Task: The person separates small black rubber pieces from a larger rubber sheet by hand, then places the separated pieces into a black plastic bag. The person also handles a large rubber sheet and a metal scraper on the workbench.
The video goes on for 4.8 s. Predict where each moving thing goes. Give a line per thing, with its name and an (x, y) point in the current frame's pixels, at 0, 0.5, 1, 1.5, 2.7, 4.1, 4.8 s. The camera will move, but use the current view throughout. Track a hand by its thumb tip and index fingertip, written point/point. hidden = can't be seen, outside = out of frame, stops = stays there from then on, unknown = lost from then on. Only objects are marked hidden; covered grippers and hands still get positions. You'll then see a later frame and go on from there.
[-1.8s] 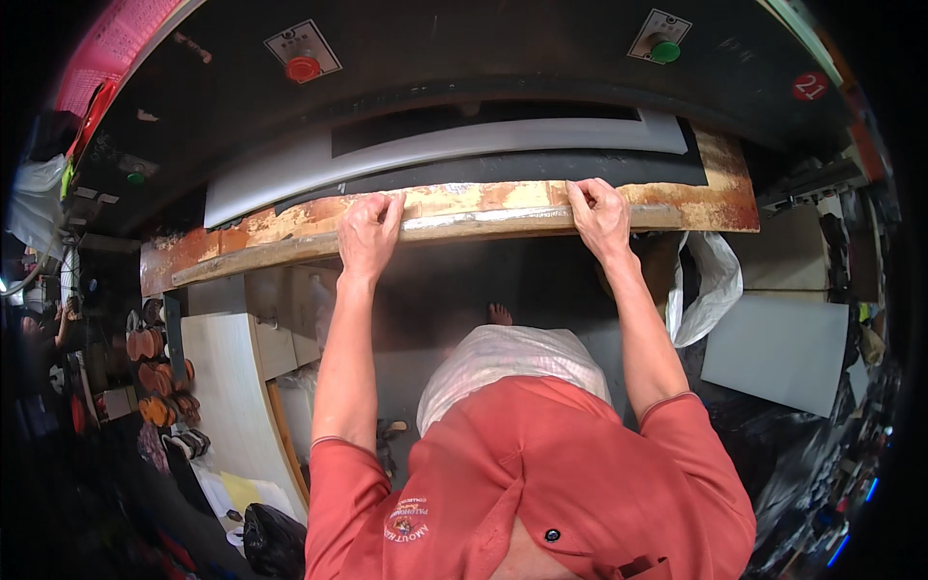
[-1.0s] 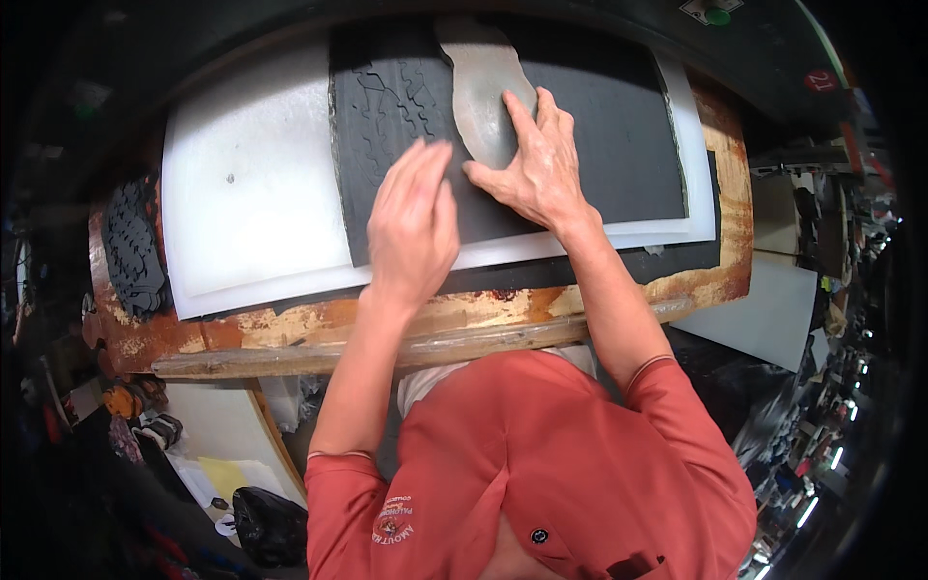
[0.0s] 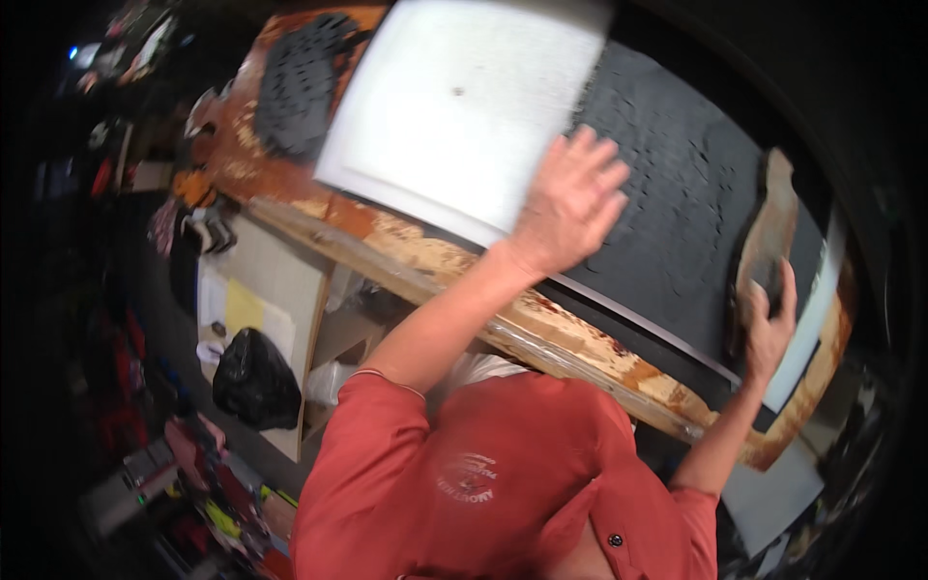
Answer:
sole-shaped metal cutting die: (766, 244) (767, 257) (767, 257) (767, 257) (767, 257) (761, 263) (773, 292)
large black rubber sheet: (682, 203) (673, 206) (677, 205) (682, 207) (666, 212) (693, 240) (693, 240)
white plastic cutting board: (580, 152) (562, 159) (560, 168) (562, 170) (563, 177) (624, 206) (624, 206)
left hand: (613, 197)/(616, 169) (339, 137)/(325, 144) (332, 127)/(317, 138) (340, 124)/(324, 139) (317, 135)/(314, 144) (658, 269)/(678, 218) (670, 252)/(692, 212)
right hand: (755, 286)/(780, 261) (806, 349)/(806, 355) (814, 349)/(814, 364) (819, 344)/(814, 372) (809, 362)/(802, 391) (725, 319)/(773, 274) (726, 331)/(779, 299)

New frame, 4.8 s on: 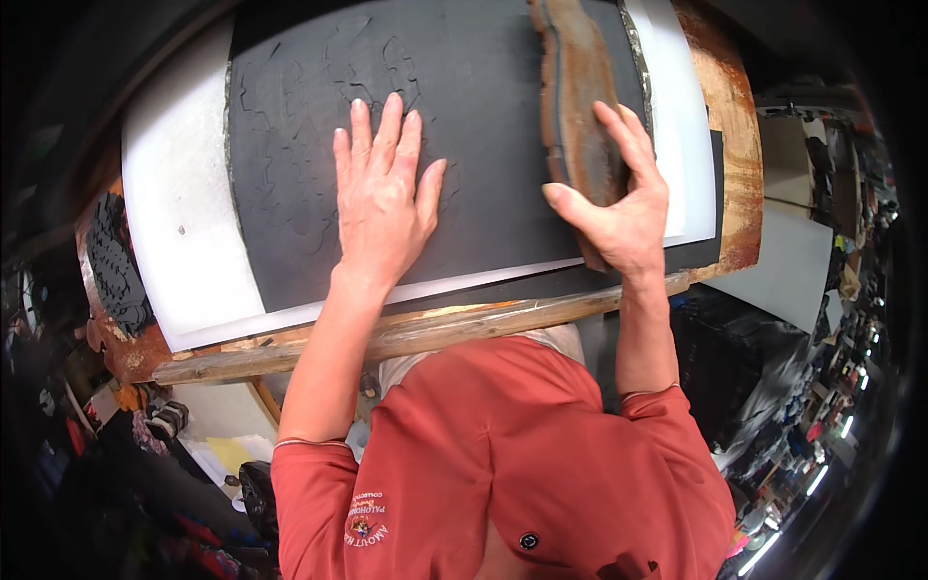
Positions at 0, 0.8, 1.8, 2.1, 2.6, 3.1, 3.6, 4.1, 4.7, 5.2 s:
sole-shaped metal cutting die: (580, 109) (497, 88) (511, 376) (508, 456) (508, 456) (508, 456) (508, 456) (508, 456) (528, 380) (572, 421)
large black rubber sheet: (435, 145) (435, 145) (472, 182) (445, 207) (445, 207) (419, 248) (438, 285) (462, 282) stops
white plastic cutting board: (399, 159) (399, 159) (432, 171) (396, 180) (396, 180) (375, 223) (391, 253) (425, 260) stops
worn wooden sliding table: (428, 322) (428, 322) (467, 230) (419, 236) (419, 236) (410, 306) (425, 370) (462, 404) stops
left hand: (433, 168)/(416, 116) (415, 230)/(411, 203) (413, 220)/(398, 244) (401, 203)/(383, 224) (405, 199)/(383, 216) (429, 280)/(414, 296) (464, 350)/(449, 357) (474, 383)/(462, 398) (468, 306)/(476, 278) (512, 303)/(502, 266)
right hand: (550, 194)/(596, 109) (499, 187)/(542, 112) (697, 167)/(693, 171) (629, 164)/(636, 171) (542, 270)/(541, 259) (471, 395)/(460, 372) (468, 422)/(479, 407) (488, 426)/(490, 395) (500, 316)/(539, 249) (558, 330)/(576, 244)

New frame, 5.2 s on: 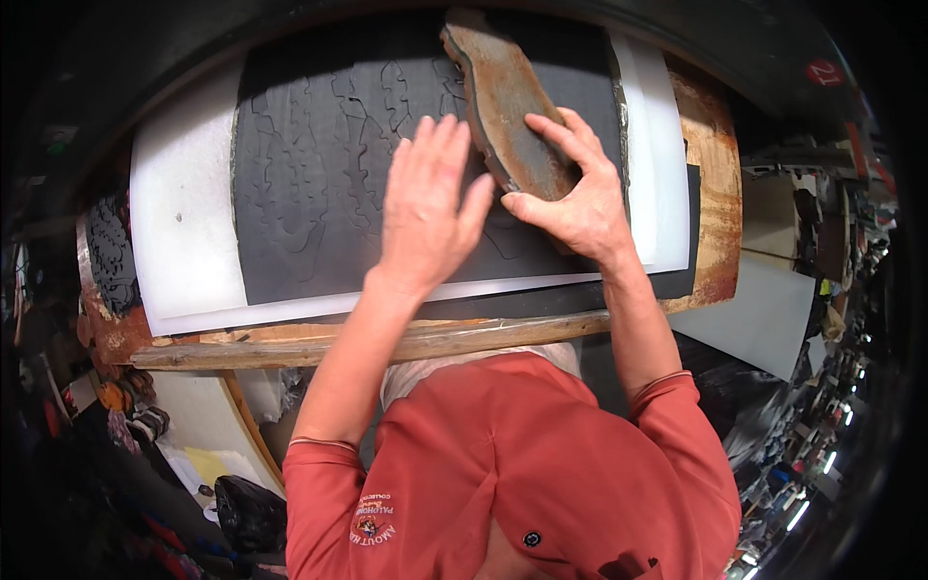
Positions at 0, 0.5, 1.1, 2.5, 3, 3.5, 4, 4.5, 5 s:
sole-shaped metal cutting die: (508, 113) (601, 142) (560, 106) hidden hidden hidden (578, 146) (565, 97) (596, 102)
large black rubber sheet: (428, 159) (428, 159) (428, 159) (418, 185) (426, 192) (423, 187) (421, 171) (430, 149) (430, 149)
white plastic cutting board: (399, 174) (399, 174) (399, 174) (402, 192) (419, 203) (413, 197) (405, 182) (355, 164) (355, 164)
worn wooden sliding table: (420, 333) (420, 333) (420, 333) (434, 285) (445, 268) (435, 258) (427, 275) (367, 325) (367, 325)
left hand: (473, 190)/(463, 133) (470, 210)/(450, 148) (471, 202)/(453, 143) (434, 273)/(424, 286) (437, 258)/(424, 275) (448, 264)/(430, 272) (452, 280)/(436, 292) (494, 253)/(489, 248) (529, 176)/(527, 133)
right hand: (517, 201)/(533, 122) (587, 259)/(614, 183) (542, 190)/(570, 135) (690, 155)/(694, 171) (625, 241)/(632, 259) (600, 241)/(609, 256) (610, 237)/(616, 245) (542, 159)/(584, 100) (605, 140)/(607, 93)

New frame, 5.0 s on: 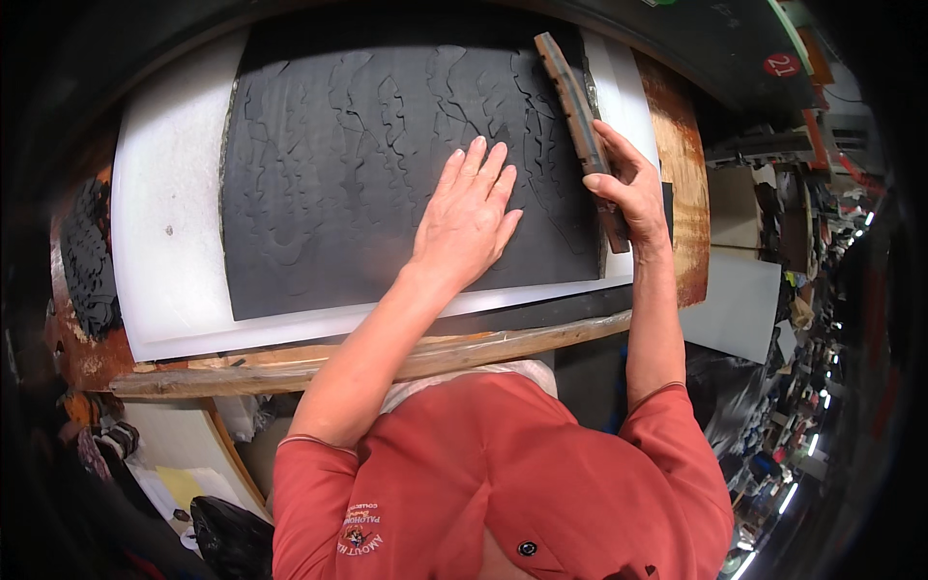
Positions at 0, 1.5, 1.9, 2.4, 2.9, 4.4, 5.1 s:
sole-shaped metal cutting die: (583, 138) (633, 187) stops
large black rubber sheet: (413, 174) (405, 186) (364, 190) (372, 191) stops
notched U-shaped black rubber piece: hidden hidden (274, 195) (287, 178) (267, 188) (281, 160) (291, 145)
jagged black rubber offcut: hidden hidden hidden hidden (325, 143) (341, 126) (344, 103)
left hand: (511, 214)/(511, 170) (231, 252)/(234, 240) (250, 238)/(267, 222) (311, 230)/(299, 205) (268, 235)/(272, 219) (316, 169)/(321, 164) (309, 167)/(294, 163)
right hand: (591, 181)/(593, 125) (346, 258)/(342, 225) (297, 239)/(300, 209) (328, 207)/(329, 193) (360, 150)/(357, 138) (361, 131)/(361, 134) (382, 104)/(381, 98)

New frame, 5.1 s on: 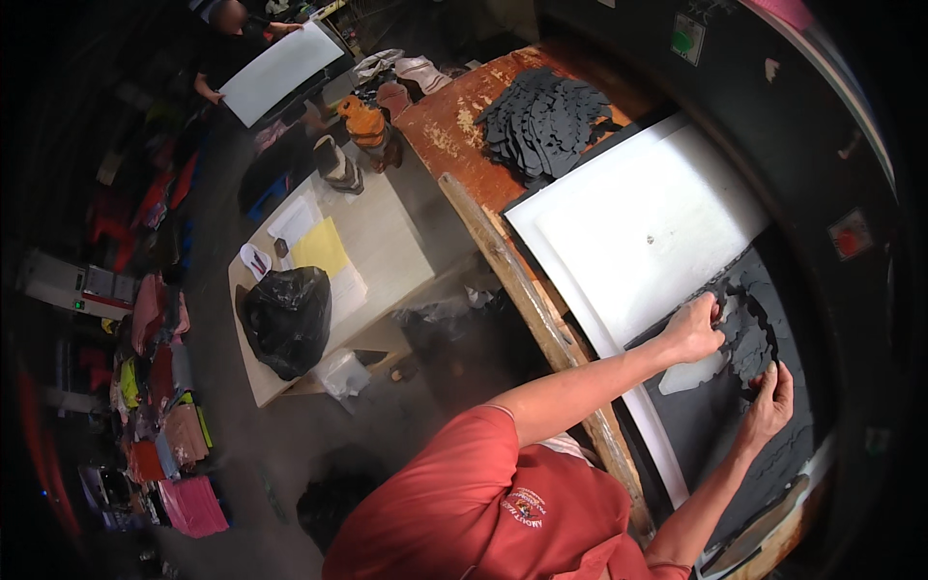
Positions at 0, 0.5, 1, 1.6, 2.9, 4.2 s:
notched U-shaped black rubber piece: (724, 312) (718, 309) (704, 316) (699, 329) (705, 335) (678, 327)
jagged black rubber offcut: (760, 336) (731, 322) (723, 315) (721, 325) (788, 387) hidden
left hand: (716, 333)/(711, 319) (712, 333)/(707, 306) (714, 328)/(719, 324) (704, 344)/(713, 338) (697, 349)/(698, 342) (704, 371)/(699, 355)
right hand: (770, 365)/(769, 358) (738, 351)/(738, 343) (722, 335)/(725, 327) (727, 333)/(718, 338) (827, 418)/(820, 410) (715, 405)/(721, 401)

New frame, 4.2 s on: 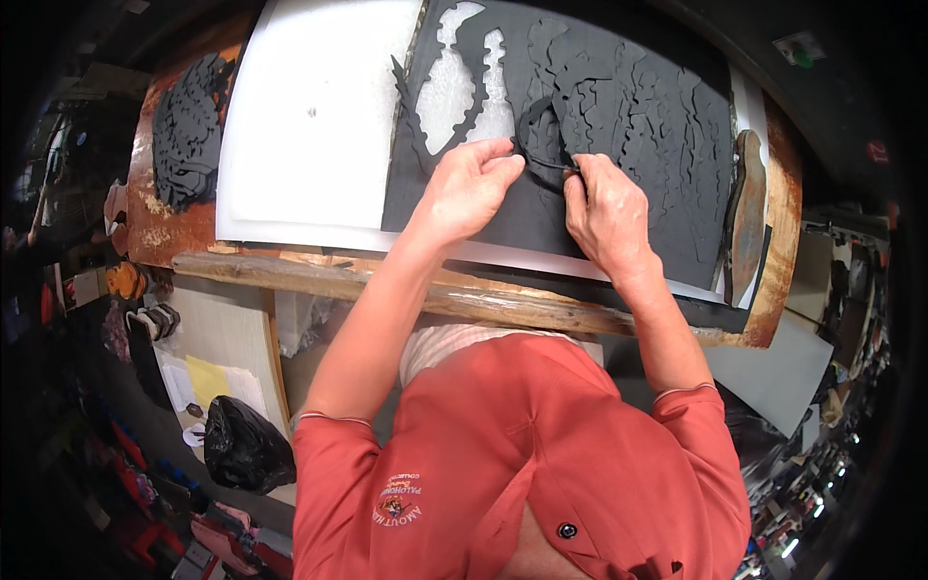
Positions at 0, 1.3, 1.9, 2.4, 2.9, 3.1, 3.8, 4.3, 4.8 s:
notched U-shaped black rubber piece: (542, 157) (610, 184) (609, 158) (584, 151) (576, 151) (569, 160) (504, 161) (511, 174) (511, 174)
jagged black rubber offcut: hidden (631, 128) (625, 111) (591, 119) (592, 143) (582, 140) (829, 158) hidden hidden
curled black rubber cutout: hidden hidden hidden hidden hidden hidden (638, 131) (662, 156) (645, 162)
left hand: (519, 162)/(508, 148) (534, 170)/(513, 125) (558, 179)/(551, 149) (565, 162)/(571, 150) (567, 156)/(568, 170) (562, 156)/(565, 174) (485, 142)/(491, 159) (611, 242)/(601, 205) (614, 198)/(612, 203)
right hand: (574, 179)/(577, 169) (632, 168)/(618, 167) (647, 151)/(634, 151) (582, 160)/(595, 140) (569, 173)/(567, 155) (580, 172)/(579, 167) (838, 187)/(822, 182) (662, 209)/(667, 192) (649, 215)/(652, 198)

